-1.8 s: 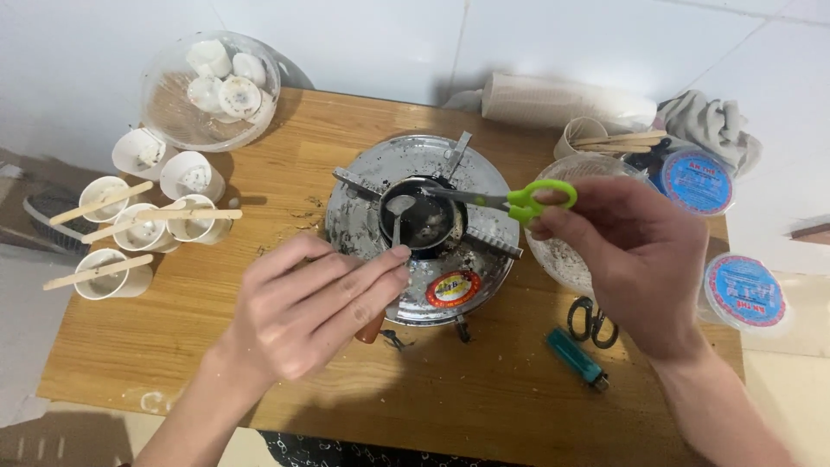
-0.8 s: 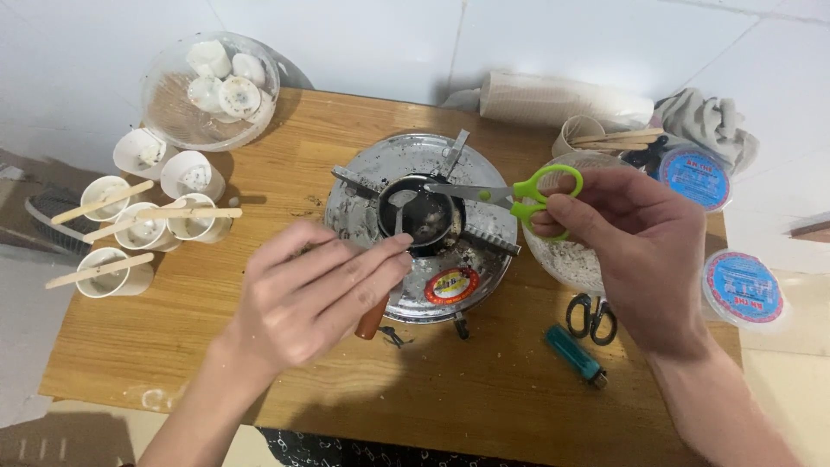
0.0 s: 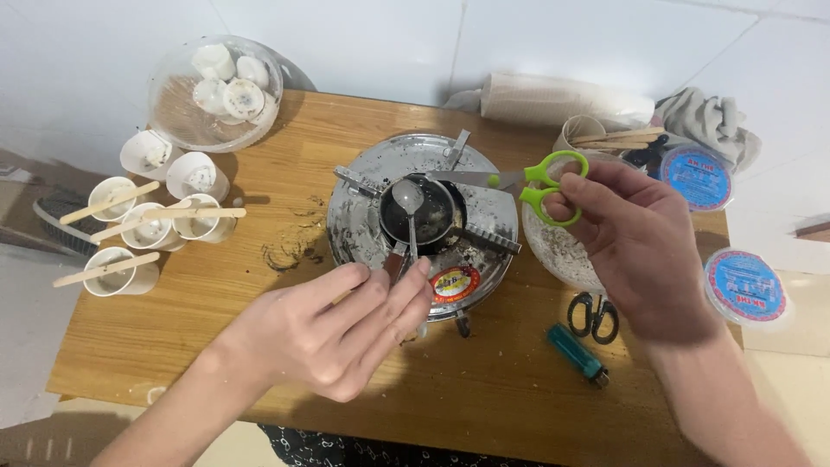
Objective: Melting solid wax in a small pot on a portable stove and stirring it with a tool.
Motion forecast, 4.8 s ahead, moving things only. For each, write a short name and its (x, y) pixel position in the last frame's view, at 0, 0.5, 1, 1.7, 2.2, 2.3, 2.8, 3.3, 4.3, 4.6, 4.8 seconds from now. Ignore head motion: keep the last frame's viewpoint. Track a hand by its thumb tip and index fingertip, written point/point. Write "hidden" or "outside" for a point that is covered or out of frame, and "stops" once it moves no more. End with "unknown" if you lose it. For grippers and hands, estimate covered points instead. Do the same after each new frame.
metal spoon: (412, 240) (417, 229) (421, 231) (420, 229) (400, 224) (390, 219) (328, 194) (372, 205) (382, 200) (417, 208) (408, 208)
green-handled scissors: (516, 183) (515, 185) (508, 187) (508, 188) (514, 191) (517, 199) (480, 234) (473, 246) (699, 334) (691, 335) (677, 322)
left hand: (425, 310)/(426, 284) (426, 296)/(426, 277) (430, 292)/(428, 277) (408, 304)/(431, 278) (401, 287)/(407, 273) (393, 283)/(406, 266) (301, 205)/(320, 225) (348, 209)/(366, 238) (358, 199)/(374, 228) (385, 232)/(398, 228) (389, 222)/(397, 221)
right hand: (571, 184)/(567, 177) (569, 185)/(561, 173) (558, 189)/(551, 178) (550, 188)/(546, 180) (549, 202)/(553, 188) (540, 225)/(549, 208) (514, 302)/(497, 286) (500, 317)/(485, 303) (728, 391)/(732, 383) (692, 393)/(677, 370) (692, 383)/(678, 355)

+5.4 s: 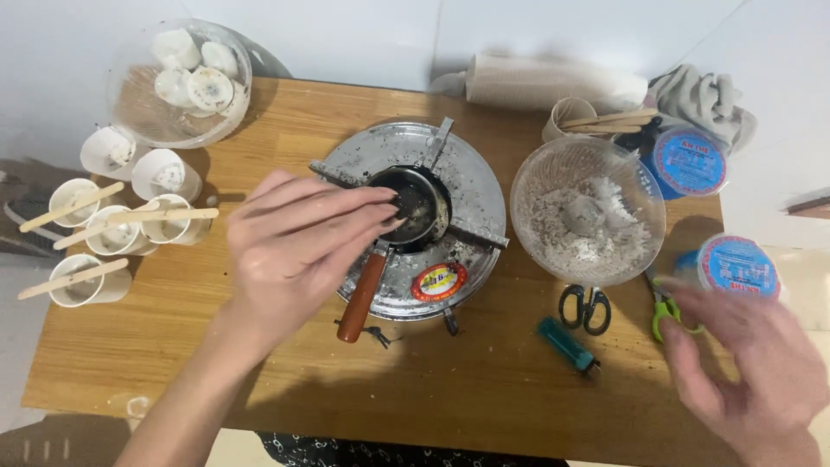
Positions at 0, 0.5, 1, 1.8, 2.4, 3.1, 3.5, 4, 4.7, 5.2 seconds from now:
metal spoon: (397, 208) (407, 199) (417, 191) (426, 207) (418, 229) (439, 224) (423, 231) (417, 233) (452, 219) (454, 218)
left hand: (392, 217)/(392, 218) (406, 208)/(396, 210) (353, 329)/(291, 274) (360, 306)/(339, 288) (377, 318)/(337, 296) (370, 325)/(348, 303) stops
right hand: (669, 312)/(677, 291) (400, 208)/(401, 193) (430, 190)/(439, 184) (435, 208)/(448, 208) (432, 239)/(434, 231) (452, 230)/(458, 223) (434, 241)/(439, 232) (428, 245)/(435, 236) (460, 221)/(464, 216) (459, 221)/(463, 216)

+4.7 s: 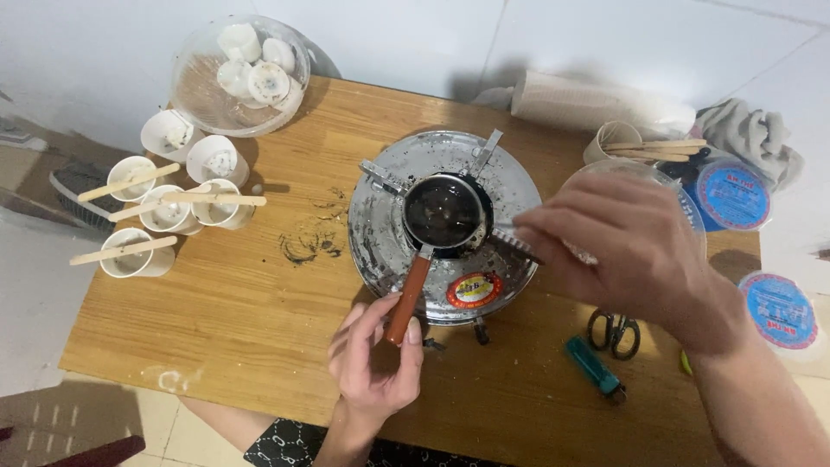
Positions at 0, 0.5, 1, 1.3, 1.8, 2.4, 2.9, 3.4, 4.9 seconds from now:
metal spoon: (508, 230) (509, 228) (509, 226) (480, 234) (489, 235) (511, 230) (511, 226) (503, 234) (499, 238)
right hand: (517, 232)/(520, 228) (513, 231)/(518, 228) (516, 233)/(519, 227) (496, 244)/(495, 233) (506, 243)/(504, 233) (524, 239)/(527, 230) (529, 231)/(524, 226) (513, 242)/(513, 236) (511, 248)/(514, 240)

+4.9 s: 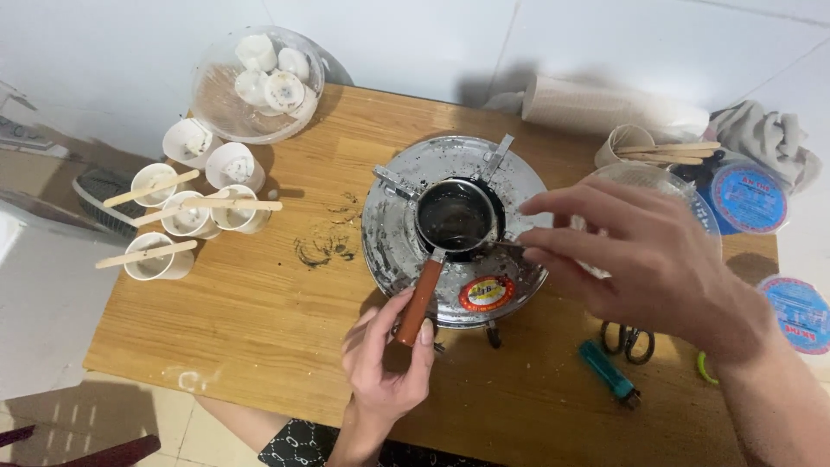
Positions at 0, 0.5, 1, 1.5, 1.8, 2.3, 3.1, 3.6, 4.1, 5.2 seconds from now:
metal spoon: (511, 243) (518, 239) (516, 249) (517, 246) (543, 231) (544, 232) (612, 211) (757, 244) (761, 256) (731, 269)
left hand: (430, 327)/(408, 295) (429, 329)/(407, 295) (430, 329)/(409, 297) (426, 330)/(409, 300) (428, 331)/(407, 299) (419, 328)/(403, 303) (423, 333)/(391, 299) (413, 344)/(381, 297) (578, 397)/(559, 315) (616, 285)/(626, 272)
right hand: (523, 252)/(526, 244) (534, 247)/(545, 239) (531, 262)/(538, 252) (538, 257)/(540, 248) (587, 239)/(576, 230) (602, 247)/(595, 271) (705, 234)/(707, 299) outside/(827, 306) outside/(814, 299) (788, 302)/(766, 287)

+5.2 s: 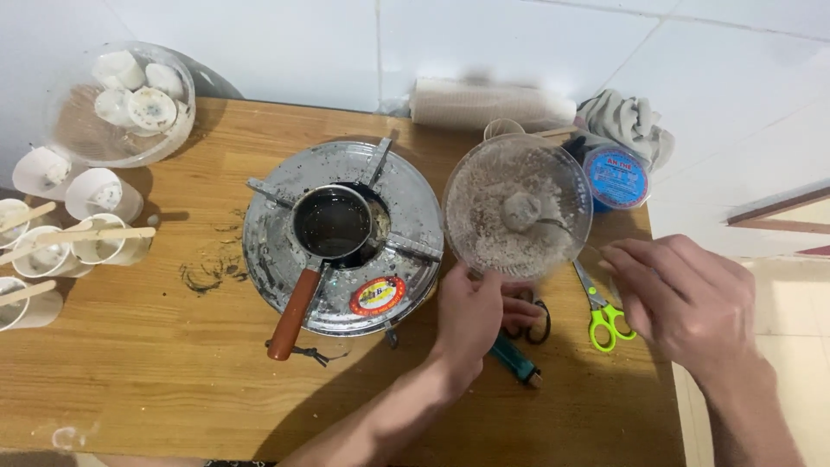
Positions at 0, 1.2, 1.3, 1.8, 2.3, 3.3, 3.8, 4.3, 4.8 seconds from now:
metal spoon: (580, 244) (260, 185) (235, 169) (248, 172) (238, 233) (239, 264) (279, 186) (253, 141) (278, 130)
clear plastic bowl of wax flakes: (517, 208) (225, 157) (232, 170) (243, 192) (274, 203) (290, 227) (269, 206) (232, 151) (240, 139)
left hand: (496, 271)/(508, 258) (168, 263)/(213, 266) (163, 257)/(196, 280) (181, 273)/(181, 288) (205, 238)/(223, 290) (218, 282)/(214, 302) (192, 263)/(239, 302) (176, 218)/(176, 264) (181, 210)/(216, 220)
right hand: (623, 268)/(609, 257) (309, 223)/(332, 197) (288, 203)/(307, 178) (287, 191)/(310, 172) (272, 276)/(281, 252) (267, 304)/(266, 268) (322, 210)/(324, 193) (298, 177)/(301, 162) (306, 161)/(318, 149)

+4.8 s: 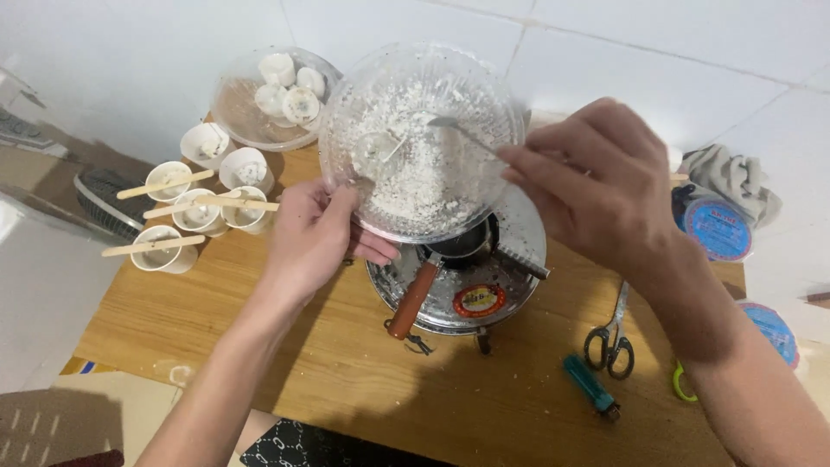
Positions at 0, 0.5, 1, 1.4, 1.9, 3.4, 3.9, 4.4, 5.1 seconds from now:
metal spoon: (477, 140) (479, 141) (425, 193) (457, 199) (452, 206) (501, 168) (499, 192) (500, 208) (516, 186)
clear plastic bowl of wax flakes: (423, 143) (423, 115) (441, 115) (430, 111) (433, 115) (460, 119) (458, 129) stops
left hand: (360, 194)/(382, 207) (367, 174)/(377, 194) (375, 168)/(408, 178) (373, 163)/(389, 162) (372, 169)/(391, 171) (389, 179)/(410, 189) (392, 188)/(405, 206) (391, 190)/(402, 208) (392, 185)/(405, 200)
right hand: (496, 169)/(506, 161) (506, 166)/(509, 172) (471, 215)/(451, 214) (500, 210)/(488, 212) (493, 231)/(481, 221) (552, 172)/(536, 188) (540, 198)/(532, 199) (538, 220)/(531, 220) (556, 206)/(548, 205)

